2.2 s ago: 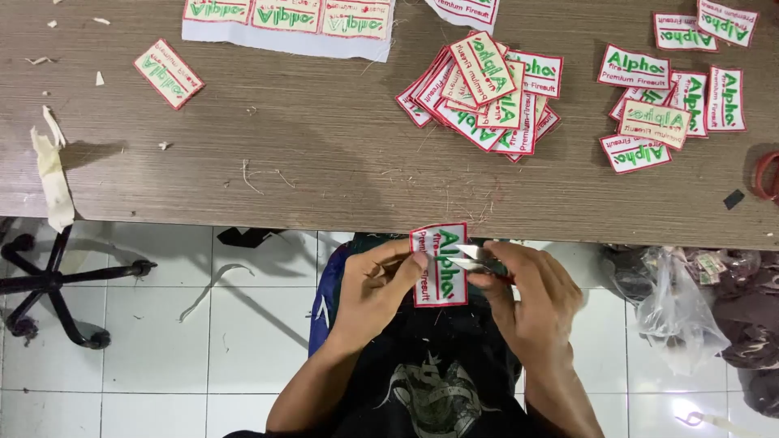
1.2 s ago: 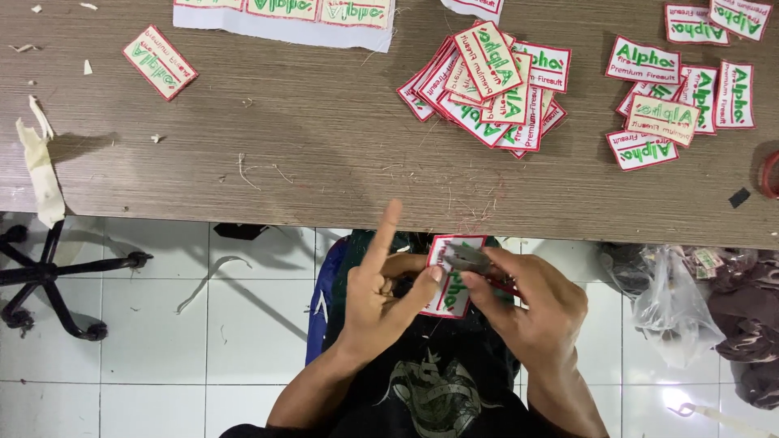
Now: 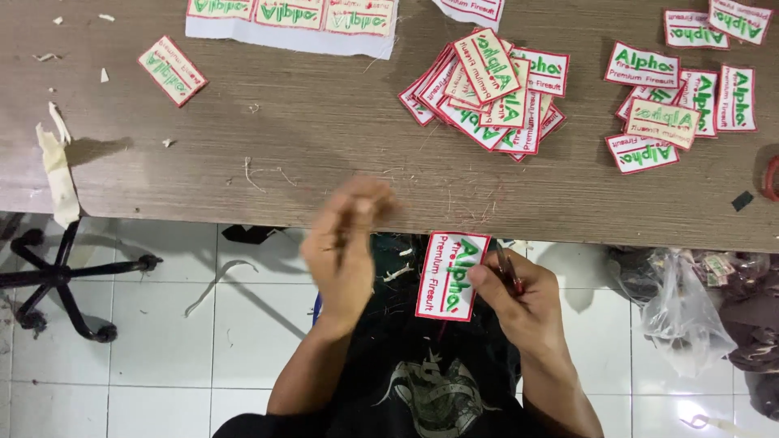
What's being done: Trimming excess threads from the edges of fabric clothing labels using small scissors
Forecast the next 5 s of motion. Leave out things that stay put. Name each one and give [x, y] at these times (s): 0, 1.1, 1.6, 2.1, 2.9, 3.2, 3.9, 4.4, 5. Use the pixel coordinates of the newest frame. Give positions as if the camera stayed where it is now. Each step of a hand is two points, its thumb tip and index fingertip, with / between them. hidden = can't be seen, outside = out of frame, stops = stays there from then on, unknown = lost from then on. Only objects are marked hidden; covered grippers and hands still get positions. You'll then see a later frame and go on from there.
white Alpha fabric label with red border: [452, 276] [447, 247] [442, 247] [440, 250] [441, 250] [445, 257] [439, 251] [438, 250] [440, 257]
small red-handled thread snips: [508, 270] [483, 266] [478, 268] [477, 268] [478, 269] [484, 276] [473, 274] stops
left hand: [369, 200]/[379, 179] [429, 265]/[432, 238] [431, 265]/[433, 236] [426, 257]/[427, 239] [430, 259]/[431, 242] [435, 256]/[440, 250] [429, 261]/[427, 232] stops
right hand: [472, 264]/[476, 285] [468, 269]/[492, 259] [460, 274]/[486, 266] [460, 273]/[484, 266] [460, 272]/[485, 264] [470, 288]/[491, 271] [458, 276]/[486, 272] [449, 274]/[480, 274] [450, 276]/[478, 270]

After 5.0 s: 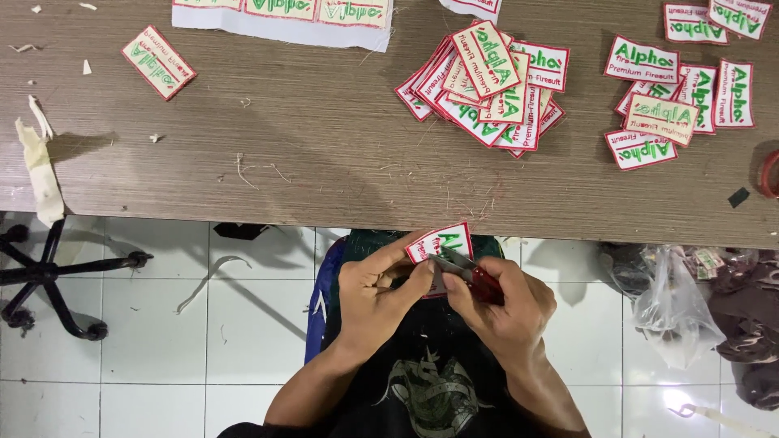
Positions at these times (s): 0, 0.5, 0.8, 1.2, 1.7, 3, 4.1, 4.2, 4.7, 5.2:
white Alpha fabric label with red border: [441, 257] [439, 242] [441, 249] [444, 255] [456, 256] [451, 250] [449, 257] [448, 260] [459, 266] [448, 269]
small red-handled thread snips: [471, 273] [493, 265] [479, 265] [489, 270] [462, 275] [483, 273] [486, 274] [486, 272] [481, 290] [504, 274]
left hand: [429, 265]/[425, 232] [441, 246]/[433, 218] [443, 257]/[430, 217] [439, 261]/[426, 217] [439, 276]/[425, 224] [427, 265]/[430, 244] [430, 267]/[417, 228] [429, 268]/[416, 229] [444, 279]/[437, 244] [436, 256]/[434, 237]
right hand: [450, 275]/[478, 269] [483, 271]/[496, 266] [459, 263]/[484, 259] [469, 264]/[490, 264] [466, 256]/[454, 253] [464, 276]/[498, 275] [474, 280]/[496, 276] [471, 284]/[501, 271] [489, 280]/[471, 265] [472, 257]/[473, 272]

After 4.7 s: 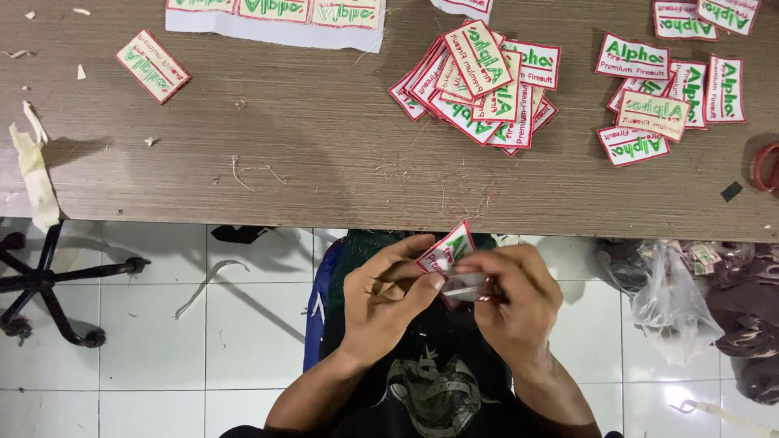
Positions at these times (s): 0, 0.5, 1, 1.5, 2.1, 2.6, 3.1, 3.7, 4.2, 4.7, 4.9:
white Alpha fabric label with red border: [454, 263] [443, 266] [447, 263] [446, 274] [445, 275] [456, 261] [443, 231] [443, 224] [439, 231] [438, 237] [439, 238]
small red-handled thread snips: [476, 287] [498, 270] [479, 284] [548, 282] [501, 272] [506, 273] [477, 252] [464, 257] [458, 265] stops
left hand: [439, 276]/[431, 241] [431, 253]/[428, 235] [437, 270]/[425, 230] [432, 275]/[438, 253] [431, 274]/[429, 249] [429, 267]/[431, 239] [422, 253]/[405, 222] [427, 252]/[410, 220] [422, 256]/[404, 221] [417, 256]/[401, 216] [419, 262]/[403, 219]
right hand: [483, 277]/[465, 262] [467, 254]/[468, 269] [459, 265]/[465, 254] [515, 274]/[500, 282] [487, 276]/[505, 264] [473, 268]/[471, 281] [474, 267]/[486, 250] [447, 263]/[472, 248] [444, 272]/[465, 258] stops

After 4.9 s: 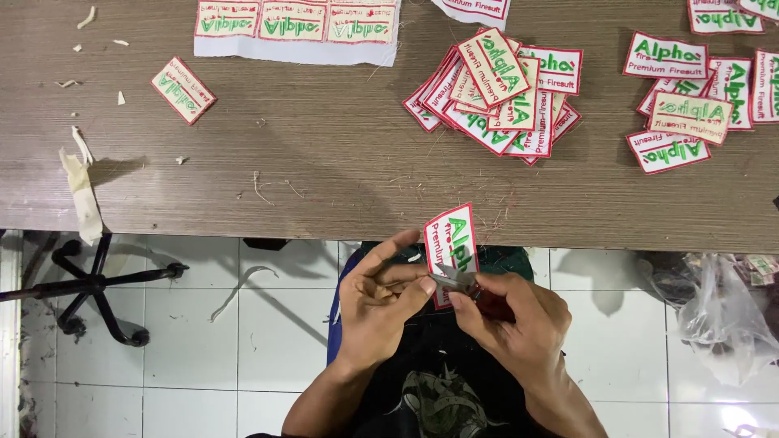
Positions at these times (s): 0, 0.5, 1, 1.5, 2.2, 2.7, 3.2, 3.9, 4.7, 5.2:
white Alpha fabric label with red border: [452, 254] [457, 272] [459, 259] [457, 267] [455, 273] [454, 269] [453, 257] [443, 256] stops
small red-handled thread snips: [472, 288] [502, 291] [496, 276] [482, 284] [480, 290] [485, 280] [486, 262] [478, 280] [474, 288] [477, 290]
left hand: [431, 279]/[415, 235] [451, 293]/[431, 244] [435, 273]/[445, 264] [433, 274]/[442, 266] [428, 278]/[439, 279] [426, 280]/[434, 270] [439, 284]/[442, 268] [432, 269]/[439, 263] [435, 274]/[442, 265] [427, 275]/[436, 269]
right hand: [456, 296]/[481, 281] [472, 285]/[494, 311] [492, 289]/[502, 266] [467, 291]/[490, 272] [470, 296]/[489, 284] [477, 295]/[503, 269] [482, 280]/[499, 260] [465, 285]/[489, 275] [463, 295]/[486, 283] [469, 296]/[491, 286]

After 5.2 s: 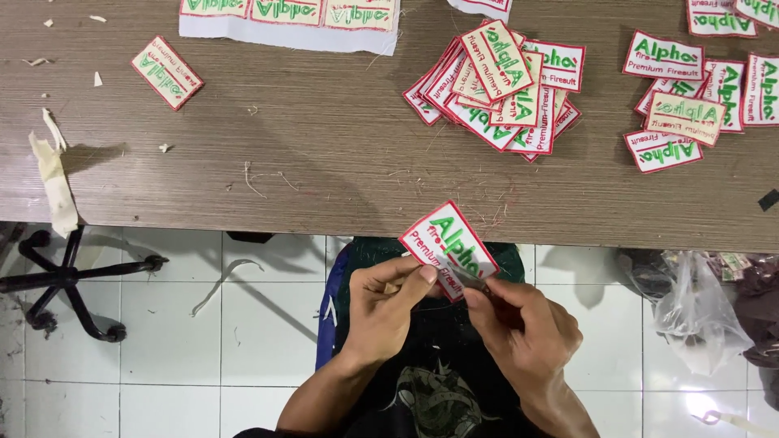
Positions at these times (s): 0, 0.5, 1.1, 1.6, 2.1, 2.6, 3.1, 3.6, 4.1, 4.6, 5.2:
white Alpha fabric label with red border: [448, 251] [449, 254] [441, 266] [438, 265] [426, 245] [417, 236] [418, 237] [417, 241] [419, 255] [413, 255] [412, 241]
small red-handled thread snips: [480, 287] [479, 280] [506, 284] [502, 281] [531, 269] [496, 288] [486, 270] [493, 271] [493, 275] [485, 277] [486, 282]
left hand: [430, 272]/[439, 266] [433, 275]/[440, 262] [449, 262]/[447, 264] [354, 194]/[357, 173] [446, 273]/[443, 264] [432, 252]/[441, 256] [441, 265]/[447, 262] [441, 267]/[445, 260] [441, 272]/[445, 264] [443, 272]/[414, 310] [439, 268]/[432, 264]
right hand: [472, 293]/[494, 283] [466, 290]/[498, 276] [478, 278]/[480, 285] [474, 273]/[476, 286] [504, 267]/[509, 261] [497, 301]/[489, 277] [473, 274]/[488, 256] [477, 274]/[497, 259] [475, 277]/[496, 261] [472, 285]/[491, 265] [475, 284]/[489, 276]

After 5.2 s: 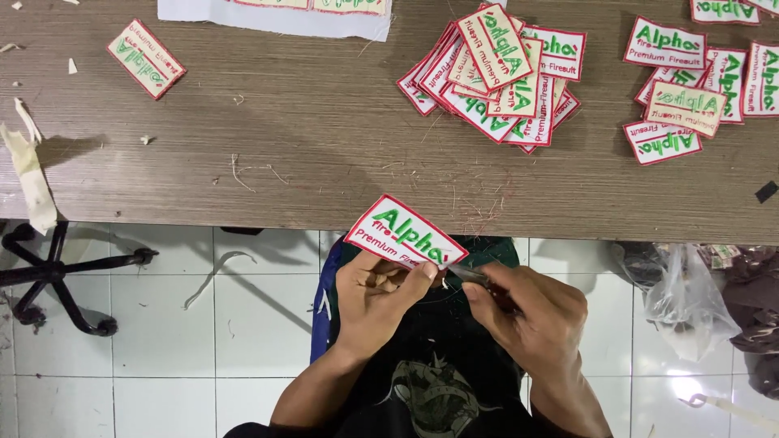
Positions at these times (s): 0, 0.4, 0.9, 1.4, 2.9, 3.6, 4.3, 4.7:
white Alpha fabric label with red border: [405, 238] [405, 239] [406, 243] [416, 234] [453, 235] [457, 230] [469, 229] [423, 260]
small red-handled thread snips: [481, 280] [478, 280] [479, 275] [477, 272] [521, 246] [523, 244] [511, 275] [480, 284]
left hand: [433, 266]/[426, 262] [436, 271]/[428, 265] [435, 267]/[436, 265] [436, 267]/[443, 258] [462, 283]/[452, 257] [381, 224]/[390, 217] [341, 252]/[406, 234] [414, 268]/[426, 272]
right hand: [470, 282]/[485, 273] [467, 284]/[481, 270] [464, 275]/[486, 268] [464, 279]/[481, 262] [481, 241]/[481, 248] [483, 236]/[482, 243] [491, 248]/[497, 254] [477, 290]/[480, 274]

